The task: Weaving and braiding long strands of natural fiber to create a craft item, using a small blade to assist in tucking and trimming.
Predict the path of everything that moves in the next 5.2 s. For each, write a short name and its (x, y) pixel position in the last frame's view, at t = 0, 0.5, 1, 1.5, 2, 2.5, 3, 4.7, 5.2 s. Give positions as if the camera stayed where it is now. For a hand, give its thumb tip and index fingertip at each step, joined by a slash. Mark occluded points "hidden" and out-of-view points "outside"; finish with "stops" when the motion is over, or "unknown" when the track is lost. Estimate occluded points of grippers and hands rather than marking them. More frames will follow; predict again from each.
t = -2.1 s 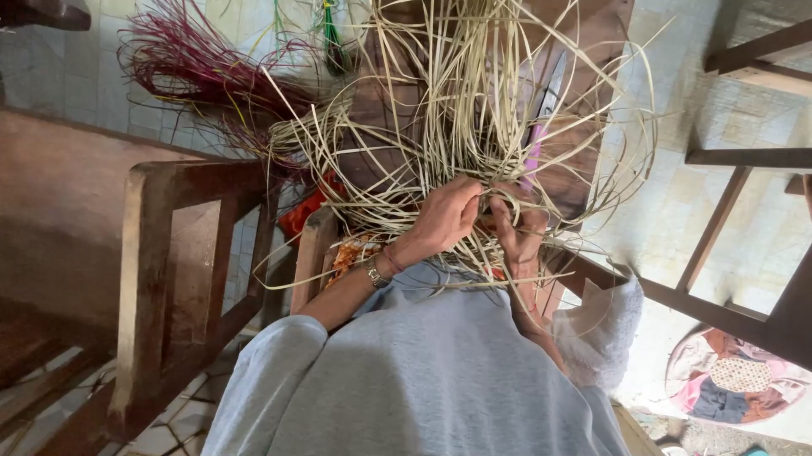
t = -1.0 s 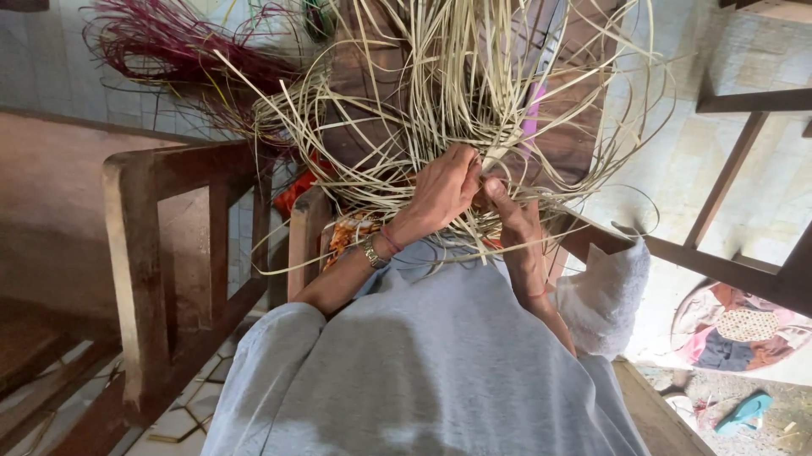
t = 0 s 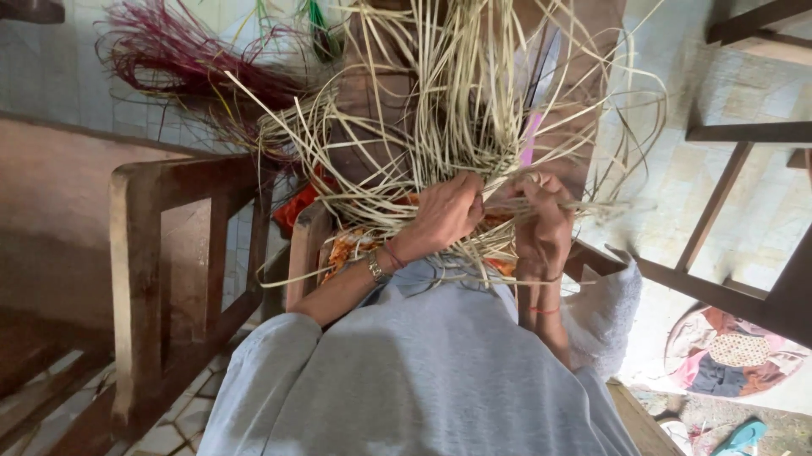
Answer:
left hand: (478, 196)/(476, 193) (468, 190)/(474, 191) (472, 188)/(475, 190) (474, 189)/(476, 191) (472, 187)/(465, 191) (476, 191)/(454, 204) (484, 189)/(481, 177) (481, 175)/(481, 178) (485, 172)/(474, 173)
right hand: (528, 180)/(521, 184) (474, 195)/(484, 193) (486, 213)/(495, 204) (543, 243)/(533, 242) (678, 166)/(702, 151) (682, 237)/(656, 271) (497, 200)/(493, 191) (552, 268)/(558, 259) (788, 345)/(769, 347)

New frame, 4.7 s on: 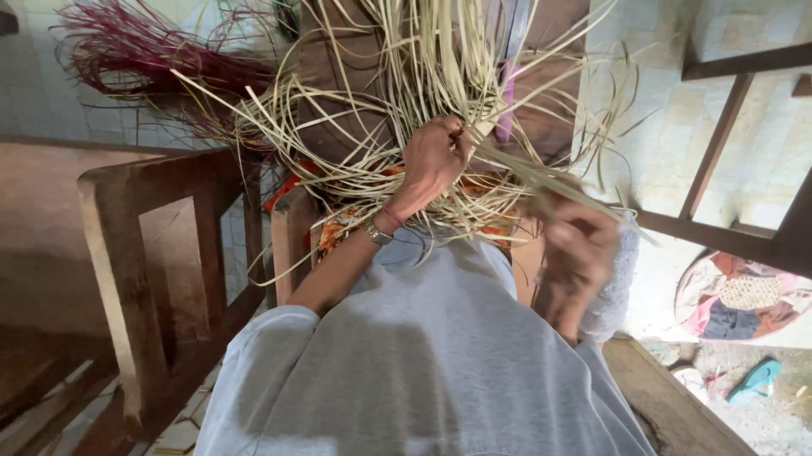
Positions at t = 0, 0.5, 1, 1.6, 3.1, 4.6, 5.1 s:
pale fiber braid with long loose strands: (469, 134) (458, 139) (447, 158) (451, 158) (447, 137) (465, 140) (466, 140)
left hand: (464, 137)/(465, 140) (468, 133)/(457, 135) (447, 134)/(442, 134) (395, 120)/(361, 87) (436, 155)/(447, 147) (451, 157)/(454, 164) (456, 160)/(459, 165)
right hand: (542, 223)/(548, 214) (799, 276)/(778, 280) (579, 178)/(585, 186) (469, 178)/(472, 161) (458, 154)/(455, 145) (455, 172)/(458, 181) (481, 152)/(475, 155)

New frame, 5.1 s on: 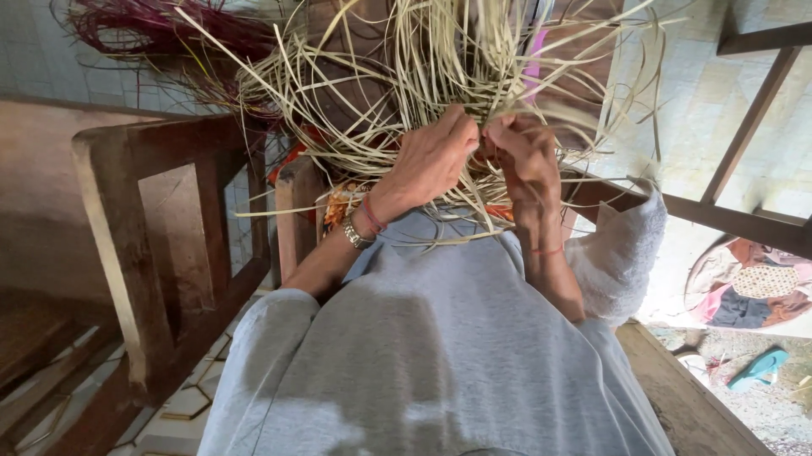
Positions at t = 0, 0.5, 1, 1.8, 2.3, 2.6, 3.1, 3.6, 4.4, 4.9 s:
pale fiber braid with long loose strands: (477, 117) (473, 117) (474, 123) (474, 122) (476, 127) (487, 122) (487, 125) (481, 124) (494, 114) (491, 120)
left hand: (465, 138)/(469, 144) (457, 139)/(461, 139) (459, 132)/(458, 136) (461, 137)/(466, 137) (460, 131)/(467, 133) (472, 130)/(470, 136) (471, 139)/(470, 141) (472, 139)/(472, 137) (482, 121)/(473, 133) (480, 117)/(471, 132)
right hand: (494, 130)/(486, 133) (476, 140)/(477, 131) (480, 150)/(483, 162) (498, 121)/(496, 118) (478, 159)/(481, 160) (484, 148)/(482, 168) (527, 122)/(517, 124) (492, 117)/(491, 124) (552, 237)/(563, 216) (481, 173)/(486, 148)

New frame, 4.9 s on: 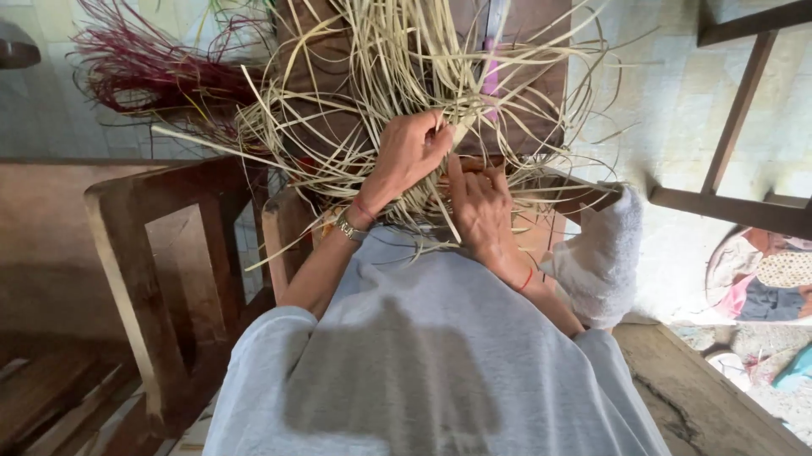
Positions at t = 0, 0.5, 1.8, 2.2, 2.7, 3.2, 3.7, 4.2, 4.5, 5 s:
pale fiber braid with long loose strands: (454, 132) (440, 155) (438, 127) (439, 126) (433, 127) (434, 129) (433, 128) (441, 124) stops
left hand: (443, 130)/(437, 145) (437, 9)/outside (426, 109)/(424, 137) (439, 124)/(428, 148) (433, 119)/(431, 112) (436, 122)/(439, 115) (437, 112)/(431, 125) (437, 111)/(419, 136) (440, 112)/(429, 130) (441, 112)/(426, 135)
right hand: (453, 182)/(452, 158) (471, 198)/(452, 162) (521, 170)/(538, 140) (612, 182)/(595, 180) (448, 110)/(440, 105) (438, 129)/(445, 116) (593, 172)/(588, 184) (807, 214)/(811, 173) (492, 148)/(480, 136) (501, 85)/(520, 52)

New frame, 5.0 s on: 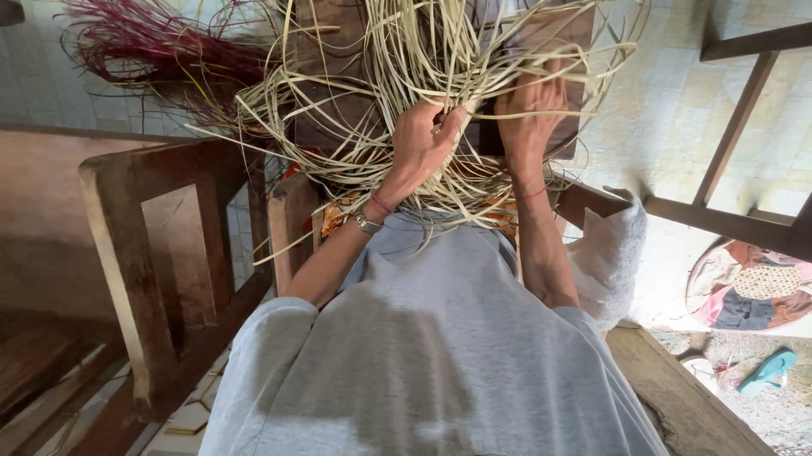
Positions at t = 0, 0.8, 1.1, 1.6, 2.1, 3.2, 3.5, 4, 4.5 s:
pale fiber braid with long loose strands: (459, 122) (460, 119) (462, 112) (456, 119) (459, 121) (465, 109) (466, 96) (459, 84) (461, 100)
small knife with pink handle: (518, 38) (528, 175) (519, 151) (479, 101) (485, 109) (530, 128) (537, 120) (512, 121) (537, 163)
left hand: (460, 110)/(441, 131) (455, 120)/(445, 122) (463, 118)/(471, 108) (460, 115)/(469, 106) (462, 119)/(466, 119) (469, 81)/(462, 41) (510, 127)/(521, 128) (499, 133)/(498, 136) (493, 107)/(489, 115)
right hand: (516, 86)/(539, 55) (534, 192)/(542, 186) (524, 171)/(524, 157) (467, 122)/(485, 122) (487, 119)/(490, 139) (523, 136)/(535, 173) (531, 129)/(524, 148) (504, 132)/(519, 137) (528, 166)/(523, 186)

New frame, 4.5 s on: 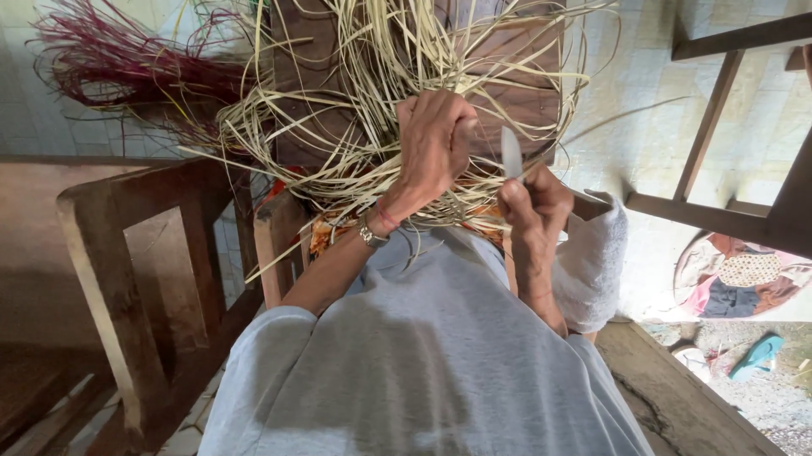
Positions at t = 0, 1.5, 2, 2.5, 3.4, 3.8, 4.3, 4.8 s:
pale fiber braid with long loose strands: (438, 114) (427, 131) (439, 115) (433, 127) (433, 124) (424, 139) (423, 144) (429, 140)
small knife with pink handle: (514, 175) (609, 155) (528, 144) (552, 147) (498, 155) (545, 149) (541, 162) (488, 146)
left hand: (470, 120)/(466, 128) (412, 123)/(406, 123) (517, 165)/(511, 164) (439, 156)/(437, 168) (449, 165)/(443, 181) (386, 149)/(385, 164) (278, 67)/(217, 48) (429, 125)/(422, 131)
right hand: (505, 179)/(502, 198) (608, 145)/(587, 177) (529, 149)/(523, 176) (552, 146)/(538, 175) (497, 158)/(490, 181) (553, 150)/(535, 179) (536, 174)/(536, 185) (479, 147)/(498, 158)

